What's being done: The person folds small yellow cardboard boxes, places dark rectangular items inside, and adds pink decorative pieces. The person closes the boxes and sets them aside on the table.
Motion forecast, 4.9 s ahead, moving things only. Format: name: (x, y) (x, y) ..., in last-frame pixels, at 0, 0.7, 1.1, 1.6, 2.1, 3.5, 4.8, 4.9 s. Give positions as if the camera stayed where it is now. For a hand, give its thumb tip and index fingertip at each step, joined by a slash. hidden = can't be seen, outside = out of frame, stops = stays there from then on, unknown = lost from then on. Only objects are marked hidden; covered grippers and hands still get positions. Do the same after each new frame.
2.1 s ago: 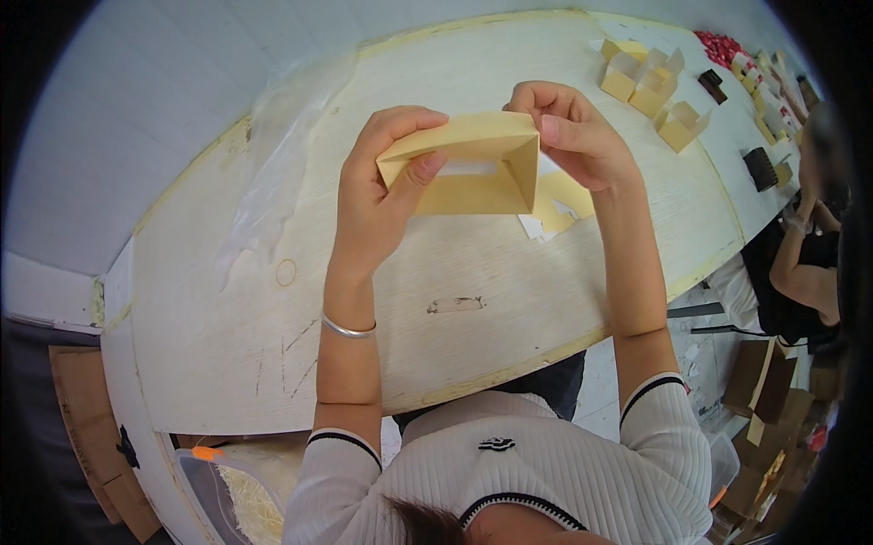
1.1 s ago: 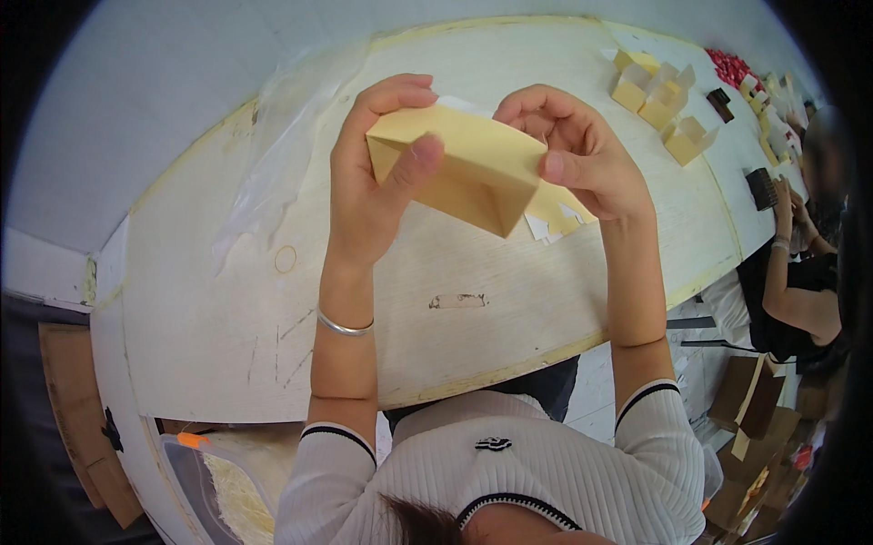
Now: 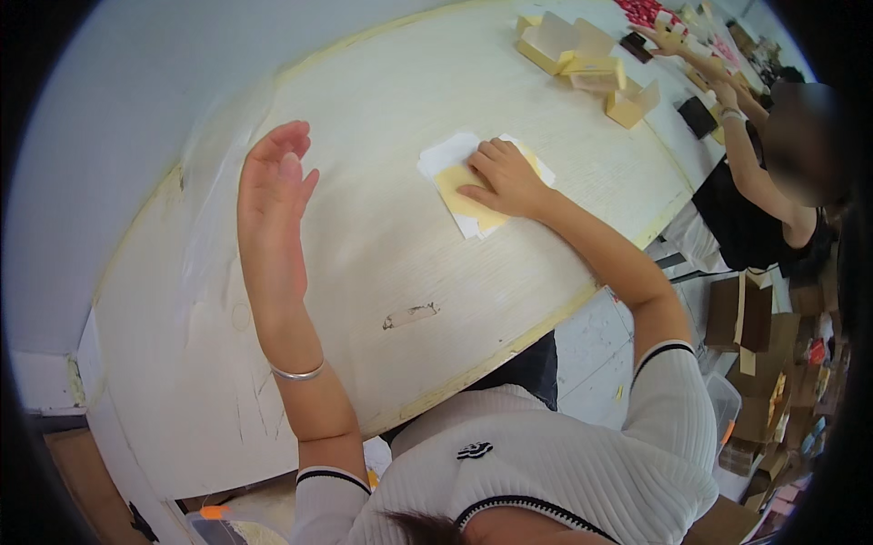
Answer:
yellow cardboard box: (477, 180) (324, 150) (362, 128) (366, 150) (357, 148) (336, 151) (348, 158) (350, 155)
left hand: (292, 151)/(297, 124) (330, 159)/(292, 127) (266, 195)/(291, 121) (365, 173)/(251, 117) (327, 167)/(305, 119) (351, 188)/(299, 117) (336, 157)/(306, 128) (337, 161)/(308, 125)
right hand: (462, 191)/(474, 170) (424, 121)/(373, 59) (414, 176)/(388, 63) (376, 157)/(372, 78) (370, 155)/(364, 93) (375, 157)/(344, 105) (365, 150)/(354, 105) (366, 148)/(349, 99)

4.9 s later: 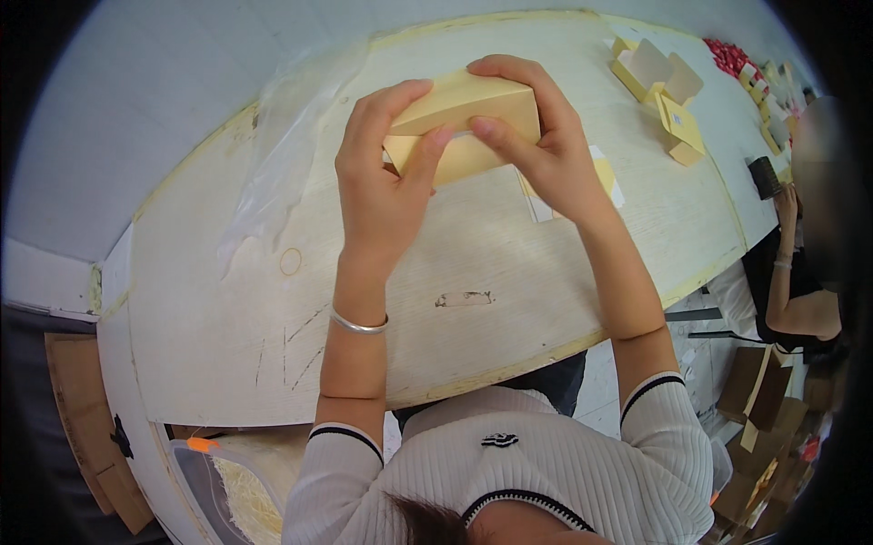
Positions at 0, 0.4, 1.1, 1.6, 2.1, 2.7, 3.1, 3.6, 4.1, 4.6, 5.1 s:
yellow cardboard box: (461, 127) (475, 144) (674, 84) stops
yellow cardboard box: hidden hidden (537, 169) (507, 94) (464, 138) (459, 122) (485, 107) (430, 130) (443, 129) (452, 125) (454, 127)
left hand: (445, 130)/(423, 88) (406, 126)/(397, 88) (468, 153)/(458, 117) (528, 188)/(465, 101) (365, 122)/(408, 87) (459, 134)/(378, 77) (433, 147)/(397, 65) (393, 116)/(381, 89) (423, 118)/(408, 95) (446, 138)/(424, 93) (446, 131)/(421, 93)
right hand: (478, 124)/(471, 74) (517, 153)/(490, 85) (550, 166)/(570, 159) (458, 119)/(495, 139) (537, 180)/(497, 80) (492, 145)/(493, 56) (490, 102)/(509, 54) (490, 168)/(466, 76) (474, 120)/(469, 82) (493, 114)/(475, 72) (475, 126)/(474, 81)

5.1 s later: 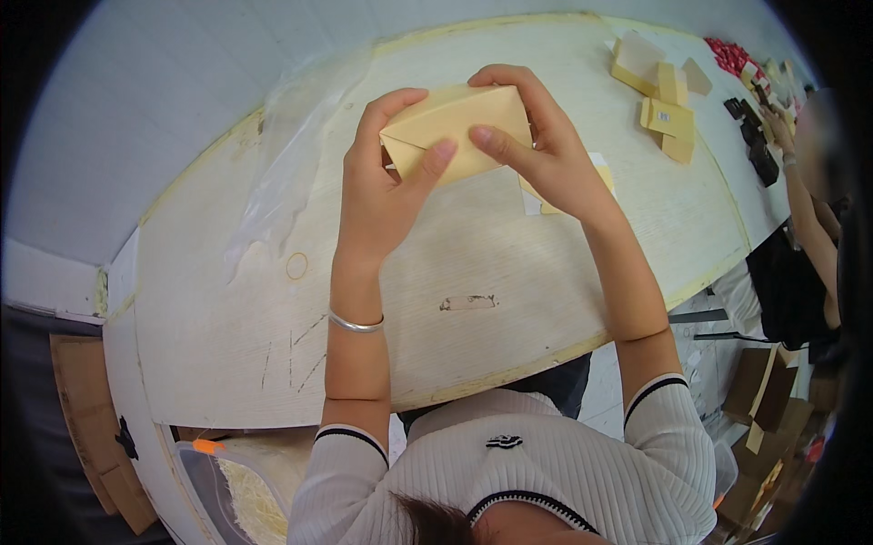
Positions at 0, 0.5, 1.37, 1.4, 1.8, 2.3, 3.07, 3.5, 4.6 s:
yellow cardboard box: (457, 132) (449, 140) (633, 86) stops
yellow cardboard box: (563, 187) (563, 187) (541, 171) (541, 170) (524, 139) (448, 137) (442, 132) (473, 124) (447, 135)
left hand: (448, 137)/(424, 100) (415, 135)/(411, 96) (441, 139)/(432, 106) (458, 145)/(446, 111) (547, 198)/(499, 118) (403, 145)/(416, 108) (448, 199)/(337, 80) (441, 185)/(376, 67) (450, 158)/(405, 87)
right hand: (477, 132)/(475, 87) (504, 145)/(470, 92) (550, 172)/(569, 170) (549, 171)/(569, 169) (533, 127)/(552, 149) (530, 168)/(487, 78) (493, 189)/(485, 54) (489, 122)/(498, 60) (479, 129)/(465, 89)

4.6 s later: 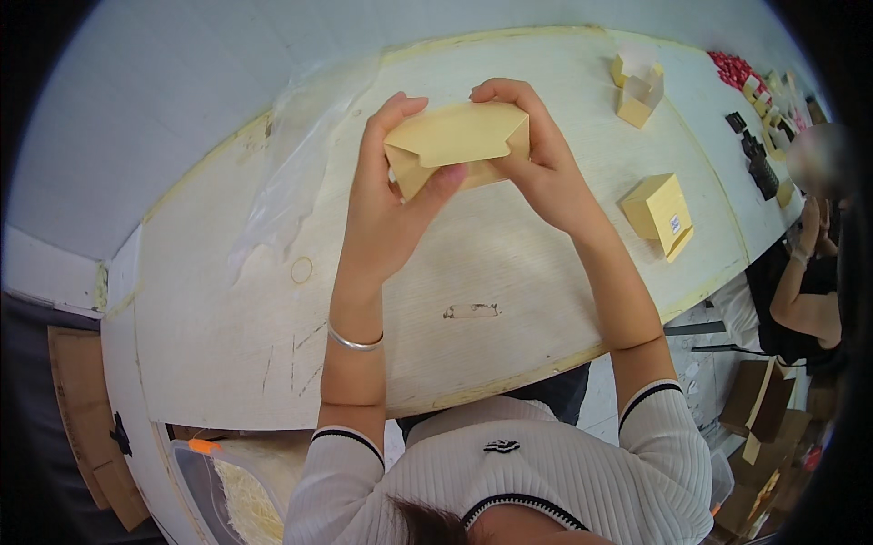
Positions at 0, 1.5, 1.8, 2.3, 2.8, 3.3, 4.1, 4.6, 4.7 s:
yellow cardboard box: (659, 215) (659, 215) (659, 215) (655, 185) (644, 191) (611, 217) (698, 215) (704, 189) (705, 189)
yellow cardboard box: (457, 146) (492, 214) (639, 100) stops
left hand: (461, 170)/(418, 98) (329, 128)/(338, 96) (409, 151)/(427, 121) (757, 509)/outside unknown
right hand: (489, 142)/(477, 102) (528, 252)/(506, 206) (657, 193)/(676, 145) (629, 207)/(659, 167) (652, 233)/(669, 199) (631, 242)/(636, 213) (716, 221)/(716, 232) (714, 195)/(719, 205) (713, 192)/(719, 201)

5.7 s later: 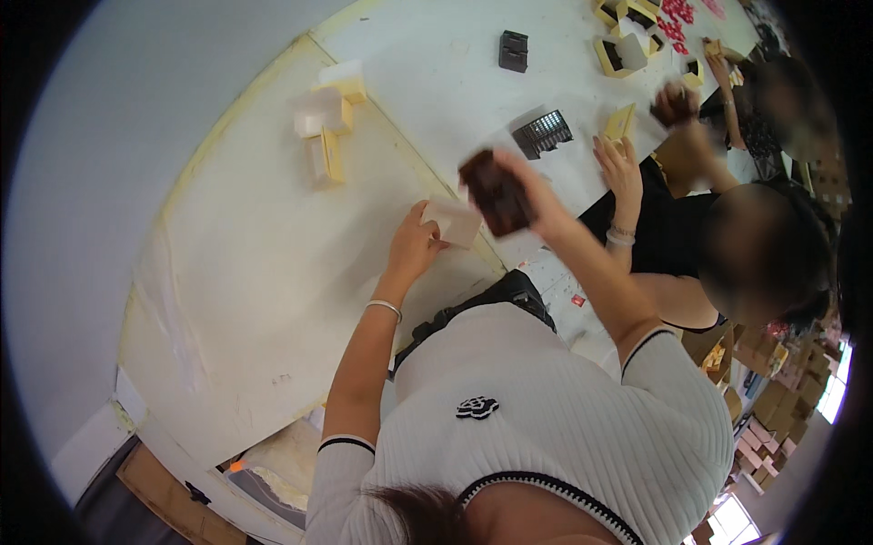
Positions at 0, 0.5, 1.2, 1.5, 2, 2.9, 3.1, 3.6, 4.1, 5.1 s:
yellow cardboard box: (452, 223) (452, 308) (447, 313) (416, 293) (361, 317) (429, 255) (448, 229) (482, 166) (543, 67) (543, 67)
yellow cardboard box: (325, 158) (325, 158) (325, 158) (325, 158) (325, 158) (325, 158) (325, 158) (327, 159) (385, 200) (420, 220)
dark brown plastic tray: (495, 193) (459, 309) (452, 324) (429, 286) (371, 309) (429, 255) (450, 228) (484, 169) (544, 72) (544, 72)
dark brown plastic tray: hidden hidden hidden hidden hidden (543, 135) (543, 135) (543, 135) (538, 149) (487, 162)
left hand: (443, 245)/(433, 238) (451, 338)/(431, 284) (463, 339)/(442, 293) (413, 302)/(398, 279) (362, 324)/(338, 318) (415, 271)/(401, 253) (438, 250)/(419, 228) (362, 184)/(334, 165) (386, 236)/(394, 222) (439, 255)/(420, 224)
right hand: (492, 157)/(472, 158) (470, 330)/(452, 290) (462, 336)/(431, 302) (456, 261)/(443, 234) (413, 283)/(400, 279) (439, 234)/(438, 217) (471, 209)/(475, 192) (511, 155)/(516, 149) (547, 147)/(538, 137) (512, 147)/(509, 149)

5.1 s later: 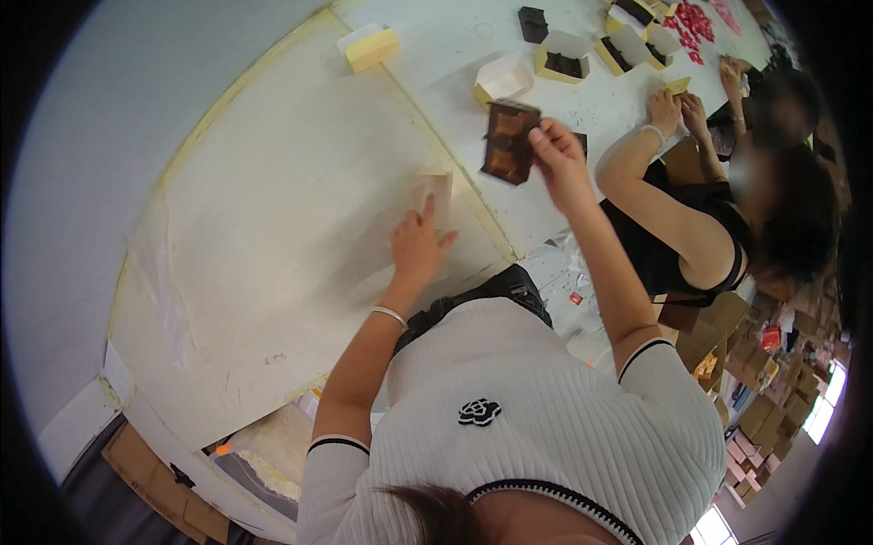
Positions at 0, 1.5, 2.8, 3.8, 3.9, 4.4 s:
yellow cardboard box: (432, 199) (445, 236) (431, 211) (416, 175) stops
dark brown plastic tray: (510, 142) (446, 247) (439, 223) (418, 193) stops
left hand: (449, 237)/(432, 204) (423, 228)/(416, 204) (401, 229)/(369, 189) (419, 200)/(350, 162) (427, 201)/(354, 159) (430, 207)/(356, 167)
right hand: (535, 130)/(531, 132) (456, 274)/(433, 229) (471, 208)/(479, 217) (443, 217)/(477, 209) (441, 216)/(474, 206) (460, 185)/(468, 154)

